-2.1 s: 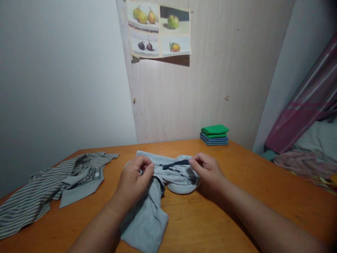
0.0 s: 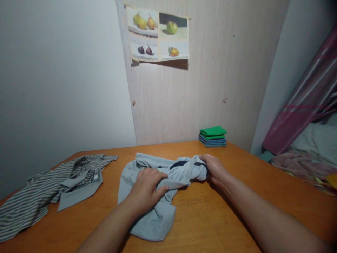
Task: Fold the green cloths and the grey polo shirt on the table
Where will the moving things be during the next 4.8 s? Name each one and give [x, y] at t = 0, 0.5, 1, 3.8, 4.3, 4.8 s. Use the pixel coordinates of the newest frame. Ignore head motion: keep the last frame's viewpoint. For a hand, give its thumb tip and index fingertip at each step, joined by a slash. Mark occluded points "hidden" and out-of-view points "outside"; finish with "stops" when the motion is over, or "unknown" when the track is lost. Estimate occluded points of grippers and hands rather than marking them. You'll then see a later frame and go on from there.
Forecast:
grey polo shirt: [164, 183] [158, 186] [159, 187] [156, 178] [154, 178] [189, 177]
left hand: [168, 187]/[169, 180] [148, 167]/[145, 173] [145, 165]/[144, 168] unknown
right hand: [198, 157]/[201, 160] [198, 154]/[200, 159] [198, 153]/[200, 160] [189, 161]/[193, 168] stops

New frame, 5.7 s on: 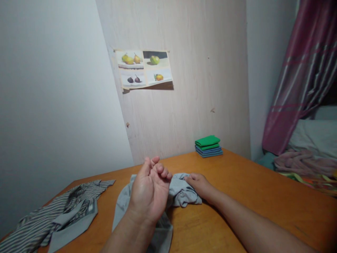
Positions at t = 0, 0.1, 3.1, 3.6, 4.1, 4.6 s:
grey polo shirt: [176, 191] [176, 191] [164, 202] [163, 203] stops
left hand: [151, 159]/[158, 158] [151, 159]/[158, 159] [164, 168]/[160, 164] [168, 171]/[169, 174] [157, 165]/[157, 166] [151, 162]/[152, 164]
right hand: [185, 178]/[190, 185] [185, 178]/[190, 185] [188, 173]/[190, 175] [182, 179]/[180, 175] [188, 171]/[189, 172] [194, 168]/[194, 171]

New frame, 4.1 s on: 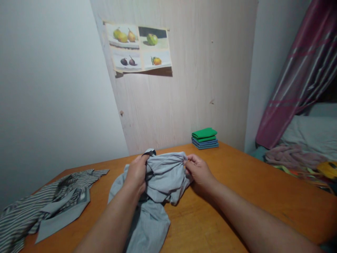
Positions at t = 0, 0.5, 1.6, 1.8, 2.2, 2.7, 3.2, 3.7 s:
grey polo shirt: [156, 191] [155, 190] [155, 193] [156, 194] [156, 196] [155, 206] [158, 202] [156, 194]
left hand: [152, 155]/[152, 156] [146, 152]/[146, 155] [154, 162]/[152, 161] [163, 170]/[160, 168] [167, 175]/[165, 172] [180, 183]/[185, 180] [175, 180]/[171, 180] [154, 154]/[152, 157]
right hand: [183, 161]/[184, 163] [189, 159]/[189, 162] [192, 156]/[192, 159] [190, 158]/[189, 159] [186, 164]/[188, 159] unknown

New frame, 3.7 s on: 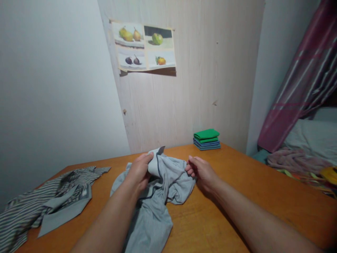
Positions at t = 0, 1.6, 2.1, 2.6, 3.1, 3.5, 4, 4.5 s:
grey polo shirt: [157, 193] [174, 181] [170, 177] [148, 151] [155, 193] [157, 205] stops
left hand: [156, 153]/[154, 156] [141, 192]/[154, 178] [135, 157]/[137, 160] [67, 89]/[74, 95] [95, 164]/[92, 168] [127, 179]/[126, 183] [130, 182]/[127, 184] [153, 179]/[153, 163]
right hand: [189, 157]/[188, 164] [206, 168]/[202, 157] [205, 151]/[203, 150] [203, 107]/[203, 105] [193, 152]/[194, 153] [178, 165]/[178, 167] [181, 184]/[171, 176] [179, 164]/[176, 167]

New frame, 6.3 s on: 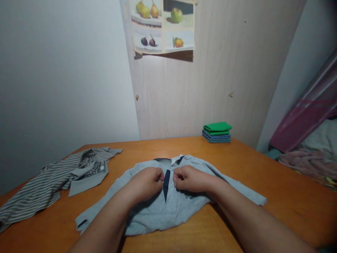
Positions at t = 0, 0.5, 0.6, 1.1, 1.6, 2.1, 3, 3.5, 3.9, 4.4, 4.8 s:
left hand: [159, 185]/[163, 186] [163, 186]/[164, 187] [163, 187]/[165, 187] [166, 176]/[168, 177] [166, 179]/[169, 178] [168, 178]/[169, 175] [168, 176]/[166, 168] [166, 176]/[165, 168] [166, 176]/[165, 166] stops
right hand: [179, 185]/[178, 186] [178, 184]/[172, 184] [179, 183]/[174, 184] [177, 173]/[174, 172] [174, 172]/[174, 170] [174, 177]/[175, 176] [172, 180]/[172, 177] [171, 181]/[172, 177] [171, 179]/[173, 177] [172, 179]/[172, 179] [169, 176]/[172, 177]

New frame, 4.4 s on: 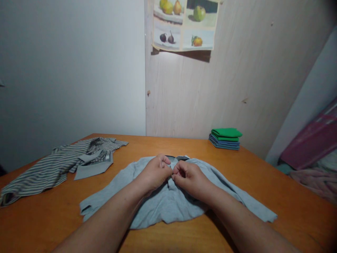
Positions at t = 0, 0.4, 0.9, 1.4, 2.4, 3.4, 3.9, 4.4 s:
left hand: [170, 174]/[170, 164] [170, 174]/[169, 162] [172, 176]/[172, 164] [170, 175]/[170, 163] [165, 166]/[168, 167] [174, 177]/[173, 174] [168, 173]/[171, 175] [177, 163]/[175, 165]
right hand: [176, 178]/[176, 178] [174, 174]/[176, 175] [176, 172]/[177, 174] [174, 176]/[176, 173] [183, 166]/[182, 161] [183, 176]/[180, 174] [180, 172]/[178, 171] [180, 162]/[185, 155]

